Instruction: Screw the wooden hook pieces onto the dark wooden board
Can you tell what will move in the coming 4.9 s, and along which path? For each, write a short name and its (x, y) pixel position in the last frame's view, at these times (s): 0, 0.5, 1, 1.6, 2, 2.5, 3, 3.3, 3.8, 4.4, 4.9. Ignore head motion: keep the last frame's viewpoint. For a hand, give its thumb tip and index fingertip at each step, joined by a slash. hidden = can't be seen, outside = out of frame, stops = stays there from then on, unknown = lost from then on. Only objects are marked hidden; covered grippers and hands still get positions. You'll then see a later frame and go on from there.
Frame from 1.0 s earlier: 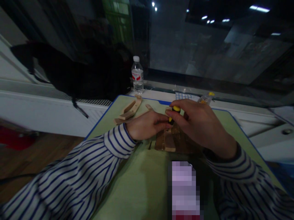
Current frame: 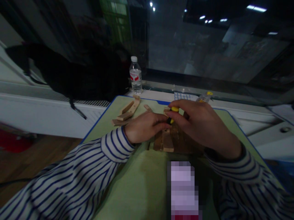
right hand: (170, 114)/(169, 110) (168, 115)/(171, 111) (174, 115)/(163, 108) (171, 115)/(171, 111) (167, 115)/(166, 108) (171, 115)/(164, 109) (169, 116)/(170, 111) (168, 115)/(170, 110) (172, 114)/(166, 109) (169, 115)/(171, 111) (175, 116)/(165, 107)

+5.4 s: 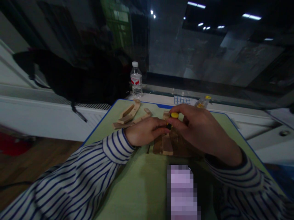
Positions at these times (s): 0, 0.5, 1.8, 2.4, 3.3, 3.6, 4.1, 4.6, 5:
left hand: (169, 130)/(172, 131) (172, 130)/(167, 129) (172, 130)/(168, 128) (170, 129)/(168, 131) (172, 129)/(165, 132) (170, 129)/(168, 132) (169, 130)/(170, 130) (171, 130)/(166, 130) (171, 130)/(168, 132)
right hand: (170, 120)/(169, 116) (168, 119)/(169, 116) (168, 119)/(170, 114) (171, 117)/(169, 112) (175, 119)/(165, 109) (172, 117)/(167, 110) (169, 117)/(170, 111) (172, 119)/(164, 106) (171, 117)/(166, 110)

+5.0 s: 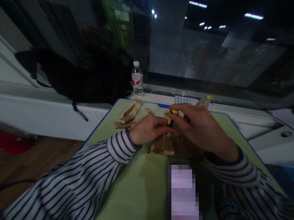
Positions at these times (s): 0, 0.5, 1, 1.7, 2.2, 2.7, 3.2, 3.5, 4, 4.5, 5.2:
left hand: (172, 129)/(169, 131) (173, 130)/(167, 131) (173, 128)/(167, 130) (173, 129)/(172, 129) (170, 129)/(169, 132) (170, 129)/(174, 131) (172, 126)/(167, 124) (172, 127)/(167, 127) (170, 126)/(174, 121) (172, 127)/(166, 127) (172, 129)/(170, 131)
right hand: (172, 116)/(168, 110) (170, 116)/(171, 110) (174, 117)/(165, 108) (170, 117)/(173, 112) (173, 120)/(164, 107) (170, 118)/(170, 113) (169, 118)/(165, 103) (176, 117)/(164, 109) (171, 114)/(172, 107) (172, 120)/(164, 105) (170, 117)/(171, 110)

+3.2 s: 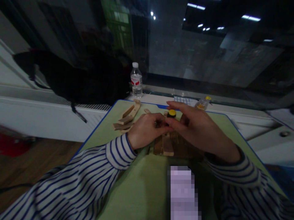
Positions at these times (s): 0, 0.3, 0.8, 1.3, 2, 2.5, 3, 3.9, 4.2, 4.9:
left hand: (172, 128)/(167, 126) (173, 129)/(167, 129) (170, 128)/(174, 123) (172, 129)/(167, 128) (172, 131)/(170, 133) (173, 131)/(166, 131) (173, 130)/(172, 132) (172, 130)/(167, 130) (173, 129)/(170, 131) (173, 130)/(168, 129)
right hand: (169, 120)/(165, 105) (176, 119)/(164, 111) (172, 116)/(172, 109) (173, 122)/(164, 107) (170, 119)/(172, 112) (174, 122)/(164, 106) (171, 118)/(168, 110) (175, 121)/(163, 109) (173, 118)/(167, 109) (169, 122)/(167, 110)

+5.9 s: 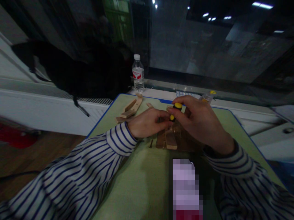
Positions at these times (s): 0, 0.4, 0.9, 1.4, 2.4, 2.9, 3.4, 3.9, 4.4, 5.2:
yellow and black screwdriver: (175, 113) (172, 113) (173, 113) (171, 113) (176, 104) (174, 106) (171, 104) (172, 106) (174, 103) (172, 103)
left hand: (173, 124)/(171, 123) (174, 123)/(168, 123) (172, 124)/(171, 124) (159, 122)/(161, 119) (159, 130)/(167, 124) (159, 130)/(167, 123) (159, 130)/(166, 123) (162, 116)/(162, 112) (172, 111)/(170, 109) (171, 110)/(171, 108)
right hand: (171, 111)/(172, 105) (173, 113)/(167, 99) (172, 113)/(167, 105) (177, 117)/(165, 107) (181, 105)/(181, 96) (179, 108)/(176, 98) (177, 108)/(171, 97) (174, 107)/(170, 95) (171, 101)/(168, 92) (169, 101)/(165, 99)

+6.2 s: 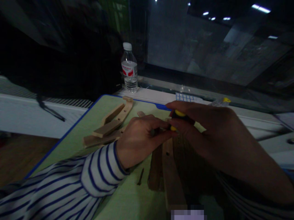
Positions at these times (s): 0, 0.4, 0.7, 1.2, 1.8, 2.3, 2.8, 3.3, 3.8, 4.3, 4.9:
left hand: (173, 132)/(172, 130) (172, 131)/(174, 130) (172, 131)/(175, 131) (172, 131)/(172, 135) (174, 131)/(173, 138) (172, 132)/(170, 131) (171, 132)/(169, 131) (172, 132)/(172, 132) (172, 132)/(176, 132) (173, 133)/(175, 135) (172, 132)/(169, 130)
right hand: (174, 123)/(163, 108) (174, 122)/(165, 106) (174, 124)/(169, 105) (174, 122)/(171, 105) (176, 121)/(173, 107) (176, 118)/(171, 104) (182, 124)/(167, 102) (182, 126)/(169, 105) (183, 125)/(173, 106) (182, 124)/(172, 107) (181, 123)/(171, 103)

